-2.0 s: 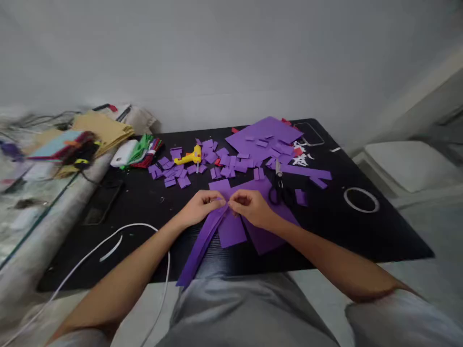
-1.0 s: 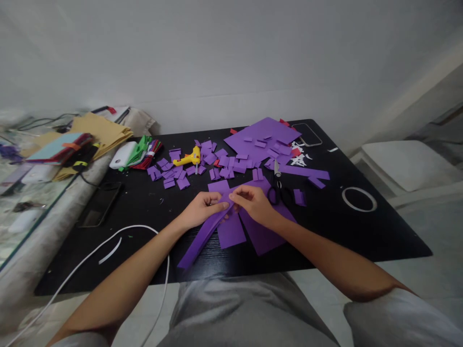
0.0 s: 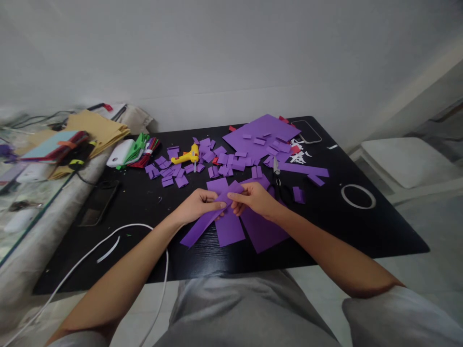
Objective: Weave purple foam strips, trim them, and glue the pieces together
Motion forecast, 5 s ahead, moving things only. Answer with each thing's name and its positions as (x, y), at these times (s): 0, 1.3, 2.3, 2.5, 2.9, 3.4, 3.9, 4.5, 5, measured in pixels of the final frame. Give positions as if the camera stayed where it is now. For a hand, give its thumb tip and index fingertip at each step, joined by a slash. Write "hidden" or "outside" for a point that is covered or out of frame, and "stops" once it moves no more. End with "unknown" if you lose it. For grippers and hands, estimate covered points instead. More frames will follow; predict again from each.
long folded purple strip: (213, 212) (221, 200) (222, 201) (230, 191) (233, 191) (234, 191) (233, 189) (240, 180) (245, 182)
left hand: (229, 205)/(221, 213) (226, 204)/(221, 209) (227, 207)/(222, 210) (226, 200)/(224, 208) (227, 200)/(223, 206) (226, 200)/(221, 205) (225, 201)/(221, 206) (222, 194)/(218, 201) (224, 195)/(219, 201)
right hand: (225, 195)/(232, 204) (230, 188)/(239, 193) (224, 195)/(229, 204) (230, 187)/(235, 196) (224, 195)/(228, 202) (225, 194)/(228, 200) (225, 196)/(227, 200) (230, 187)/(232, 191) (225, 192)/(228, 198)

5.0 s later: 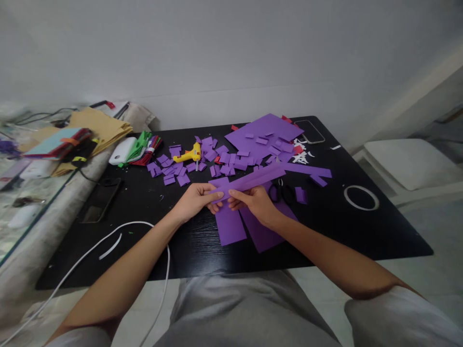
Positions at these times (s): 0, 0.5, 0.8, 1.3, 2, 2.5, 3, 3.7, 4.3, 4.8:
long folded purple strip: (247, 181) (248, 182) (250, 180) (251, 177) (252, 179) (246, 182) (238, 187) (232, 191) (227, 195) (223, 197)

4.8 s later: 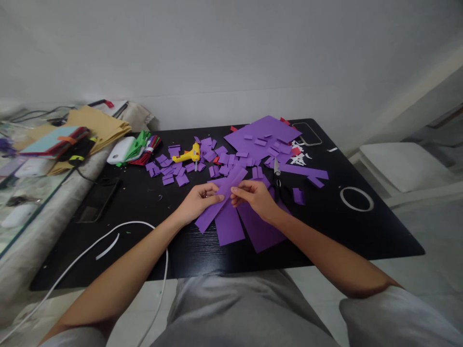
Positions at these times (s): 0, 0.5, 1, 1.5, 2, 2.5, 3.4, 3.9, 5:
long folded purple strip: (222, 198) (229, 206) (224, 203) (224, 209) (219, 214) (220, 216) (221, 216) (222, 216) (217, 215)
left hand: (227, 198)/(221, 198) (232, 208)/(226, 207) (219, 190)/(212, 176) (213, 205)/(216, 205) (207, 215)/(211, 211) (205, 213)/(207, 215) (215, 230)/(221, 215) (221, 234)/(223, 215) (193, 231)/(192, 220)
right hand: (230, 189)/(234, 195) (227, 194)/(232, 192) (223, 207)/(227, 194) (227, 211)/(223, 203) (225, 209)/(221, 211) (226, 207)/(223, 212) (236, 224)/(221, 215) (243, 223)/(236, 210) (233, 219)/(231, 211)

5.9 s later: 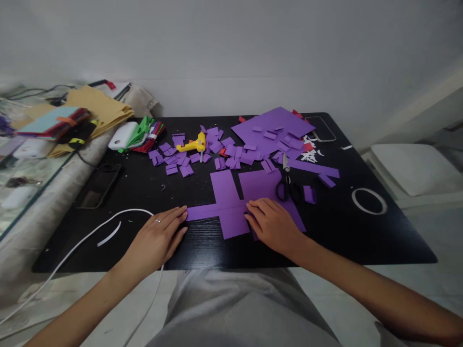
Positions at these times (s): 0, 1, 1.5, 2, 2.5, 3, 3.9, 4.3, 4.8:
long folded purple strip: (219, 209) (225, 211) (226, 211) (226, 211) (223, 213) (224, 212) (213, 213) (219, 196) (222, 203)
left hand: (186, 231)/(190, 218) (219, 206)/(220, 210) (217, 207)/(221, 210) (218, 206)/(220, 211) (220, 215)/(227, 210) (211, 224)/(227, 212) (187, 199)/(192, 196) (191, 155)/(197, 161) (210, 171)/(211, 183)
right hand: (248, 215)/(245, 208) (233, 205)/(230, 208) (233, 205)/(232, 209) (234, 204)/(233, 209) (239, 219)/(229, 213) (256, 219)/(246, 209) (222, 211)/(219, 208) (226, 197)/(225, 198) (220, 204)/(225, 197)

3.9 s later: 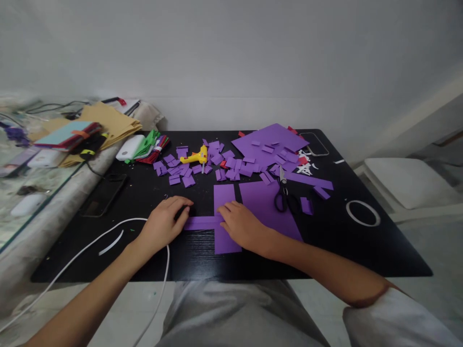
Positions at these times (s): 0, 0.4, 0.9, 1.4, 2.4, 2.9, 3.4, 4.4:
long folded purple strip: (213, 223) (220, 206) (222, 213) (209, 232) (201, 224) (203, 223) (206, 220) (209, 221)
left hand: (189, 209)/(193, 206) (195, 167)/(199, 172) (211, 182)/(212, 193) (222, 204)/(212, 209) (226, 212)/(219, 211) (226, 207)/(220, 204) (228, 206)/(224, 205) (228, 208)/(225, 202)
right hand: (222, 221)/(219, 218) (226, 207)/(225, 208) (220, 214)/(225, 208) (227, 202)/(225, 195) (225, 207)/(225, 208) (226, 203)/(227, 200) (228, 201)/(230, 196) (229, 199)/(231, 192)

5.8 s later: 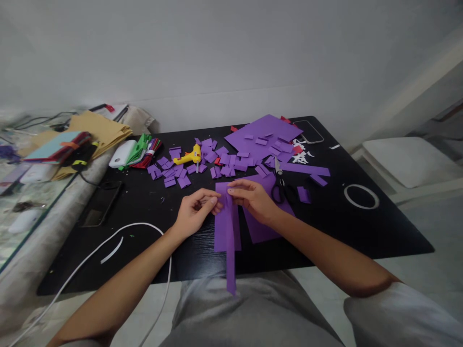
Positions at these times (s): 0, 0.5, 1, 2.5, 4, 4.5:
long folded purple strip: (230, 237) (244, 241) (245, 237) (243, 230) (247, 226) (246, 224)
right hand: (228, 191)/(229, 186) (223, 201)/(225, 192) (224, 201)/(226, 192) (219, 199)/(223, 205) (218, 205)/(223, 211) (218, 205)/(222, 212)

